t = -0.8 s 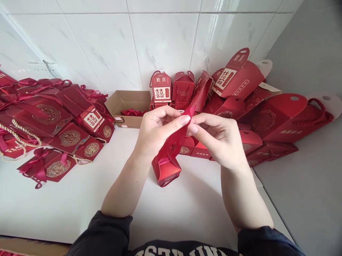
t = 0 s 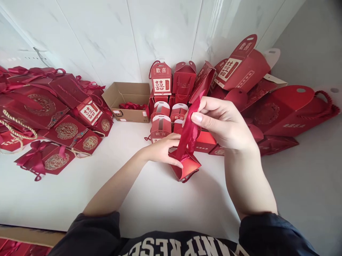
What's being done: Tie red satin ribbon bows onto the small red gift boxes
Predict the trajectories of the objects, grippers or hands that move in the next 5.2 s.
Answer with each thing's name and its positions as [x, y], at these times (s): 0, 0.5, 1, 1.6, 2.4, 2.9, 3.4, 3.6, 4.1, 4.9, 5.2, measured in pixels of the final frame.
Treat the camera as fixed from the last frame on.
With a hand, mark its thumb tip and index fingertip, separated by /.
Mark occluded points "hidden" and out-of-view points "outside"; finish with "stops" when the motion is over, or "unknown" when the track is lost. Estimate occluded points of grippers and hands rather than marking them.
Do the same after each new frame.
small red gift box with cord handle: [185, 165] [184, 165] [185, 165] [179, 169] [183, 168] [181, 166] [177, 173] [176, 174] [179, 173] stops
red satin ribbon: [190, 129] [199, 125] [200, 126] [195, 133] [198, 133] [202, 131] [205, 149] [201, 141] [161, 141] [183, 151] [193, 151]
left hand: [184, 168]/[194, 151] [187, 165]/[188, 155] [187, 162]/[190, 153] [182, 156]/[183, 158] [187, 165]/[188, 157] [182, 157]/[183, 160] [178, 162]/[176, 160] [180, 168]/[177, 165] [182, 168]/[183, 165] [185, 169]/[181, 168] [185, 169]/[183, 170]
right hand: [193, 115]/[192, 122] [208, 104]/[208, 112] [209, 105]/[209, 114] [205, 114]/[206, 121] [208, 113]/[210, 124] [212, 114]/[216, 125] [218, 139]/[224, 152] [215, 125]/[222, 142] [182, 133]/[178, 136] [181, 148]/[185, 154] [199, 138]/[206, 152]

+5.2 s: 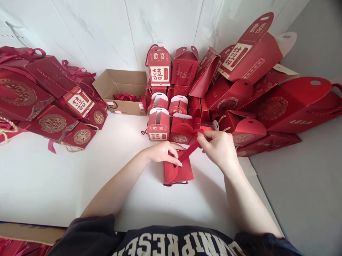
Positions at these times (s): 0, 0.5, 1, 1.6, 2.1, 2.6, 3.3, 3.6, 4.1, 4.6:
red satin ribbon: [191, 147] [184, 149] [180, 152] [174, 169] [180, 158] [183, 158] [184, 160] [184, 159] [183, 160] [189, 154]
left hand: [182, 165]/[181, 166] [181, 161]/[182, 163] [175, 153]/[174, 160] [174, 153]/[175, 158] [180, 159]/[180, 162] [180, 164]/[181, 165] [181, 158]/[178, 166] [182, 160]/[184, 161] [178, 169]/[184, 163] [184, 166]/[179, 167]
right hand: [198, 134]/[205, 148] [193, 150]/[182, 153] [185, 142]/[187, 153] [180, 158]/[174, 157] [182, 144]/[184, 147] [183, 147]/[187, 151] [186, 152]/[188, 156] [182, 150]/[186, 153] [182, 149]/[185, 152] [191, 140]/[193, 152]

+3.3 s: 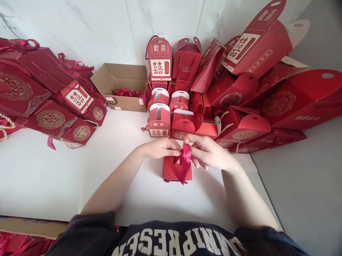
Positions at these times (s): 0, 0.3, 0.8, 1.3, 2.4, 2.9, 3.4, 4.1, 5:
small red gift box with cord handle: [177, 169] [178, 169] [179, 169] [180, 172] [180, 173] [181, 175] [183, 174] [188, 184] [187, 184]
red satin ribbon: [185, 157] [185, 155] [184, 157] [190, 151] [190, 148] [202, 130] [214, 132] [217, 145] [214, 130]
left hand: [182, 155]/[179, 162] [183, 156]/[185, 157] [179, 165]/[185, 160] [185, 162]/[180, 164] [182, 170]/[186, 167] [184, 169]/[189, 162] [195, 163]/[195, 161] [224, 132]/[234, 156] [227, 128]/[220, 138]
right hand: [187, 149]/[190, 153] [183, 146]/[187, 150] [183, 146]/[187, 148] [193, 136]/[194, 148] [195, 137]/[188, 145] [209, 118]/[207, 115] [236, 106]/[227, 118] [242, 121]/[229, 127] [237, 105]/[235, 119]

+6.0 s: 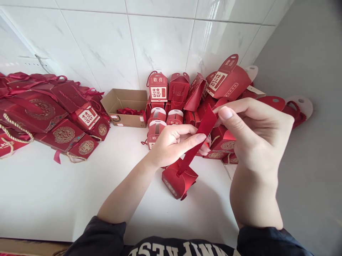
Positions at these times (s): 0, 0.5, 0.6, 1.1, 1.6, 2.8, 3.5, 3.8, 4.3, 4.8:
small red gift box with cord handle: [180, 180] [179, 176] [178, 173] [170, 177] [169, 181] [173, 179] [178, 181] [178, 181] [180, 184] [179, 187]
red satin ribbon: [199, 138] [192, 135] [190, 131] [185, 131] [187, 139] [168, 152] [178, 160] [179, 160] [181, 161] [181, 163]
left hand: [206, 137]/[210, 143] [201, 131]/[203, 138] [197, 128]/[199, 136] [192, 130]/[189, 139] [192, 144]/[188, 149] [167, 150]/[162, 159] [182, 178]/[177, 168] [182, 179]/[178, 164] [182, 181]/[182, 174] [186, 173]/[182, 182]
right hand: [221, 109]/[218, 122] [205, 122]/[197, 128] [191, 142]/[183, 143] [181, 166]/[166, 162] [173, 178]/[163, 171] [177, 171]/[175, 173] [180, 172]/[177, 170] [180, 171]/[177, 170] [181, 171]/[180, 170] [182, 172]/[181, 169]

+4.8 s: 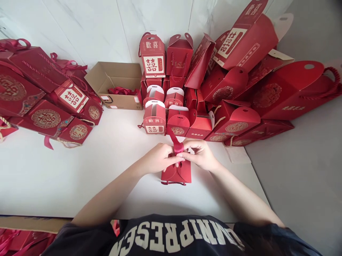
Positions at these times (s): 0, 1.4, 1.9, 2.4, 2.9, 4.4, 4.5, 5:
small red gift box with cord handle: [176, 171] [172, 160] [172, 160] [174, 161] [174, 161] [176, 160] [177, 160] [173, 158]
red satin ribbon: [178, 147] [172, 152] [171, 150] [171, 149] [172, 150] [174, 147] [175, 147] [171, 147]
left hand: [183, 157]/[179, 167] [171, 144]/[172, 156] [172, 145]/[175, 154] [173, 148]/[177, 155] [174, 159]/[180, 161] [179, 149]/[169, 160] [178, 148]/[170, 160] [175, 142]/[175, 151]
right hand: [179, 157]/[178, 154] [195, 157]/[195, 155] [177, 153]/[183, 155] [186, 153]/[185, 153] [188, 153]/[185, 153] [183, 152]/[189, 153] [184, 150]/[188, 151] [183, 164]/[180, 167]

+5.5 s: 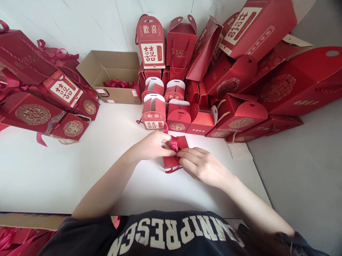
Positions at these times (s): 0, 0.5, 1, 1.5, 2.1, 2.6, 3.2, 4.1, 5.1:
red satin ribbon: [174, 144] [177, 148] [173, 147] [172, 148] [171, 148] [172, 148] [175, 148] [167, 149] [159, 155]
left hand: [179, 155]/[177, 153] [174, 153]/[175, 151] [168, 147]/[168, 151] [169, 149]/[168, 150] [171, 149]/[169, 150] [171, 149]/[170, 151] [171, 150]/[169, 151] [159, 153]/[164, 155] [117, 146]/[135, 147]
right hand: [184, 163]/[180, 164] [184, 151]/[182, 149] [177, 148]/[174, 146] [177, 151]/[176, 151] [177, 151]/[181, 152] [180, 144]/[183, 144] [202, 158]/[196, 144] [180, 149]/[186, 155] [183, 150]/[189, 155]

